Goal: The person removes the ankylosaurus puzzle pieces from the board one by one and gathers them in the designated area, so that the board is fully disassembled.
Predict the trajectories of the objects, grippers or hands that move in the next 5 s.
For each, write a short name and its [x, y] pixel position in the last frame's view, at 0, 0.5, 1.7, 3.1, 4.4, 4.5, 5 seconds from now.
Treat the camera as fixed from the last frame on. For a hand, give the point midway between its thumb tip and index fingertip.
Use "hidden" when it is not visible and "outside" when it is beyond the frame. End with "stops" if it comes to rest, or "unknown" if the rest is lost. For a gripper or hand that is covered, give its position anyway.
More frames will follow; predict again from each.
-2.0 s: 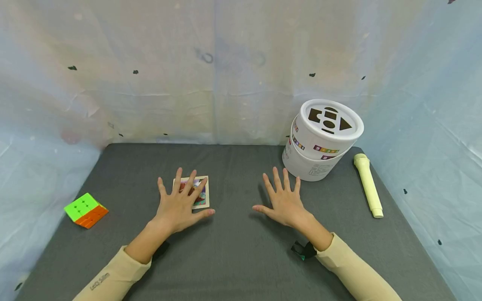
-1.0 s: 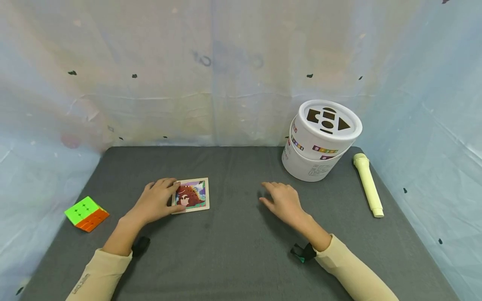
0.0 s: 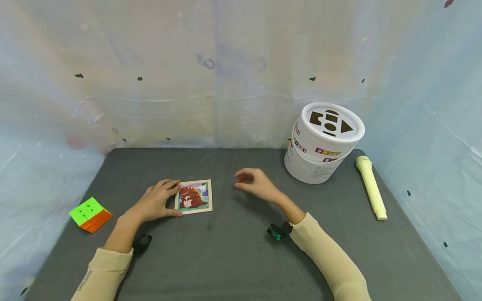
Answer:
pink and red-brown corner puzzle piece: [185, 190] [185, 190] [185, 189] [184, 189] [183, 188] [184, 188] [206, 179]
right hand: [231, 182] [203, 179] [177, 192] [176, 191] [176, 185] [176, 185] [200, 176]

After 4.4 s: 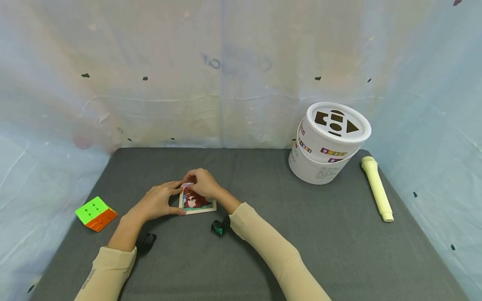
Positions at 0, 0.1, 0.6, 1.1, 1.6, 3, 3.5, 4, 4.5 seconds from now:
pink and red-brown corner puzzle piece: [188, 188] [188, 188] [210, 179] [224, 185] stops
right hand: [180, 185] [180, 184] [204, 176] [218, 182] [218, 184] [218, 186] [218, 185] [216, 186] [196, 188]

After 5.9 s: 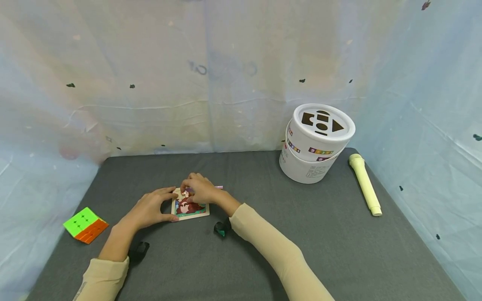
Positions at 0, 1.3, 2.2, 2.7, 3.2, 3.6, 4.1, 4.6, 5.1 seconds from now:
pink and red-brown edge puzzle piece: [188, 191] [193, 183] [232, 182] [233, 184] [233, 187] [233, 186] [233, 187] [233, 187] hidden
right hand: [179, 198] [187, 185] [226, 181] [228, 184] [227, 187] [225, 188] [225, 188] [222, 188] [196, 192]

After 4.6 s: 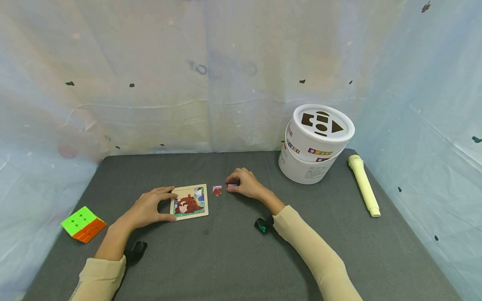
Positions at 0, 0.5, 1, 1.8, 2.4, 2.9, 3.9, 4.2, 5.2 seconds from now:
purple, white and green corner puzzle piece: [200, 191] [200, 191] [200, 191] [199, 191] [200, 188] [243, 185] [245, 186] stops
right hand: [222, 187] [196, 192] [193, 196] [191, 197] [195, 187] [237, 184] [240, 187] stops

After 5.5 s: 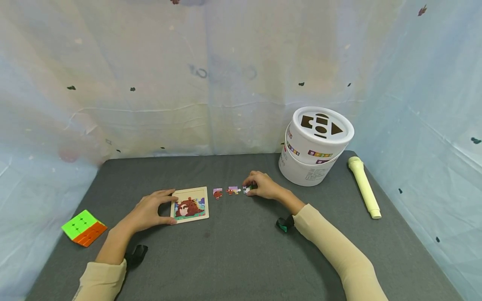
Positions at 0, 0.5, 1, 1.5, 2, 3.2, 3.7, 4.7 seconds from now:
right hand: [241, 191] [241, 189] [239, 184] [213, 184] [185, 199] [176, 206] stops

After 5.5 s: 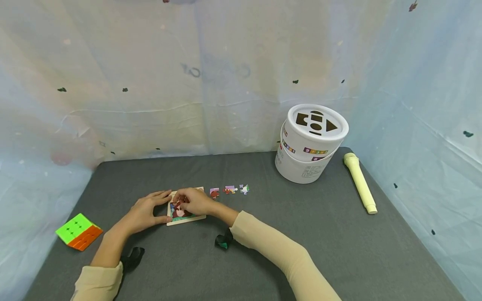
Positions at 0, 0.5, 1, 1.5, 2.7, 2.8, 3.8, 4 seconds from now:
blue and red puzzle piece with dinosaur face: [177, 206] [178, 203] [189, 188] [210, 191] [215, 205] stops
right hand: [172, 205] [173, 202] [184, 185] [204, 191] [211, 205] stops

